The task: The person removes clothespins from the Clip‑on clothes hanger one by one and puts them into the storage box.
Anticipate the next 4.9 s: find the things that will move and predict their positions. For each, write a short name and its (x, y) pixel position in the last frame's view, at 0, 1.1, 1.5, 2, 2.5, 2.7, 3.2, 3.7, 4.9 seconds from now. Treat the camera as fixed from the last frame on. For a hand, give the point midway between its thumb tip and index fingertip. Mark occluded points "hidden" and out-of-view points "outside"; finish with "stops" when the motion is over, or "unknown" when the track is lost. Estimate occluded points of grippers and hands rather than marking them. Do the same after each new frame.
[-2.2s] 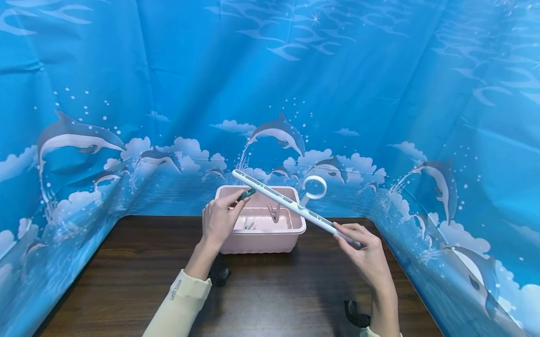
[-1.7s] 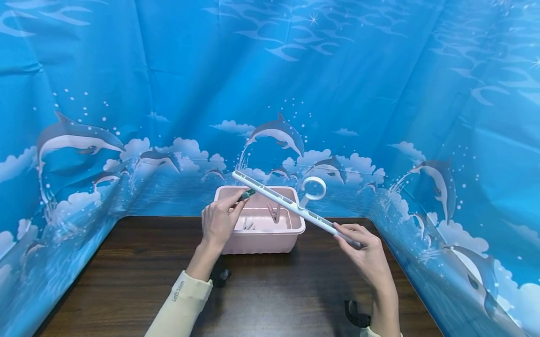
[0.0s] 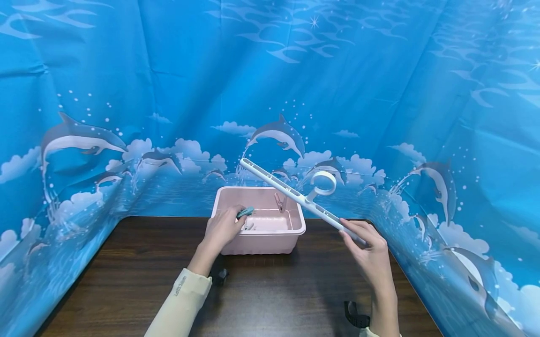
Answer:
green clothespin: (246, 213) (273, 228) stops
pink clothespin: (280, 203) (278, 203) (277, 204) (276, 203) (275, 204) (275, 204) (273, 205) (272, 205) (268, 202)
left hand: (240, 214) (249, 196) (270, 208) (277, 210) (273, 210) (272, 211) (271, 212) (269, 211) (263, 208)

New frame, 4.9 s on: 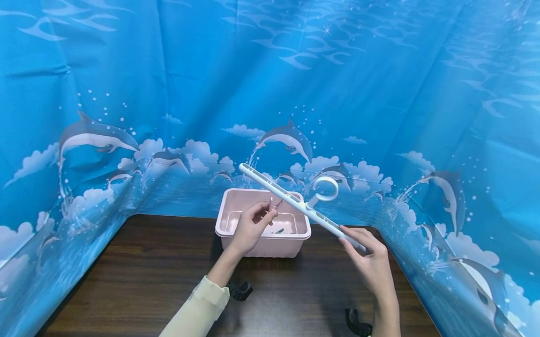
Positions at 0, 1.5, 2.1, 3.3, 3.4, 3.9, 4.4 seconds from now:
pink clothespin: (275, 205) (270, 204) (269, 205) (263, 201) (262, 200) (258, 204) (257, 214)
left hand: (271, 210) (265, 209) (264, 207) (257, 204) (255, 204) (248, 211) (249, 218)

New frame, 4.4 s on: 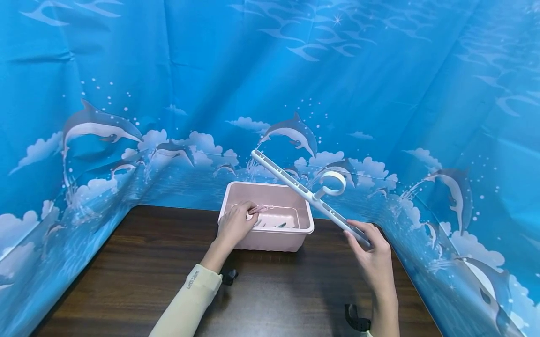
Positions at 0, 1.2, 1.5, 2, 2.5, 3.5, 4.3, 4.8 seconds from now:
white clip-on clothes hanger: (314, 199) (303, 208) (295, 213) (283, 223) (279, 230) (261, 268) (264, 283) (261, 284)
pink clothespin: (260, 209) (272, 221) stops
left hand: (252, 212) (242, 198) (240, 202) (234, 206) (227, 214) (210, 264) (216, 286) (214, 286)
right hand: (341, 227) (331, 230) (324, 233) (314, 239) (308, 244) (294, 278) (295, 289) (291, 288)

